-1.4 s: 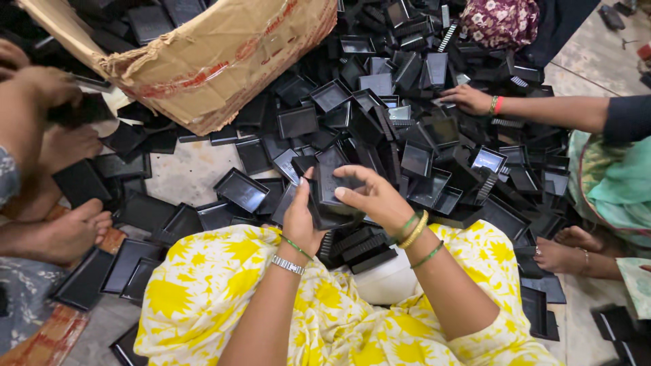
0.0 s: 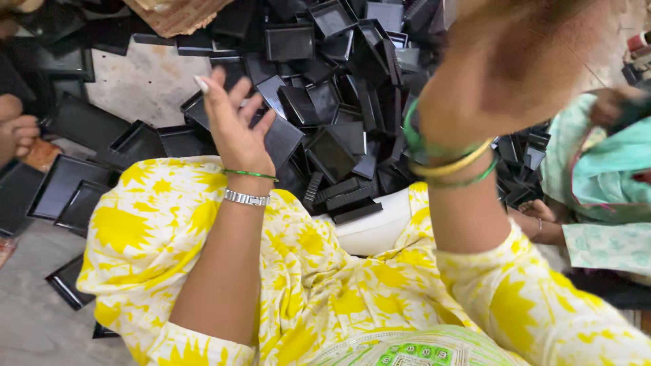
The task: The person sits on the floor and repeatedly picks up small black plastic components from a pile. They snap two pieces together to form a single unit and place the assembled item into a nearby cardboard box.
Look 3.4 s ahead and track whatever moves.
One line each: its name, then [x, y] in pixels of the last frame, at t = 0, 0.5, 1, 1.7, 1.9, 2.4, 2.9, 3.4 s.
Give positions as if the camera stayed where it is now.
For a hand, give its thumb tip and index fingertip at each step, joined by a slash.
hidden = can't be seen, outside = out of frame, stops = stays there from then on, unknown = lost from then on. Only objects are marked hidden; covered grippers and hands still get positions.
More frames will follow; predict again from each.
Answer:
black plastic tray half: hidden hidden [260, 108] [298, 102] [311, 108] [321, 96] hidden hidden
black plastic piece with ribbed edge: [298, 106] [294, 103] [303, 103] [322, 102] [325, 111] [342, 83] hidden hidden
shallow black plastic tray: [331, 155] [331, 155] [331, 155] [331, 155] [331, 155] [331, 155] [331, 155] [326, 140]
left hand: [211, 86]/[224, 70] [236, 97]/[227, 90] [266, 110]/[260, 100] [310, 107]/[285, 75] [327, 121]/[302, 80] [271, 81]/[272, 57] [221, 86]/[215, 80] [290, 121]/[289, 123]
right hand: [413, 48]/outside [293, 111]/[308, 104] [294, 94]/[294, 95] [343, 125]/[333, 103] [339, 134]/[333, 102] [366, 113]/[380, 61] [332, 66]/[348, 61] [339, 157]/[340, 133]

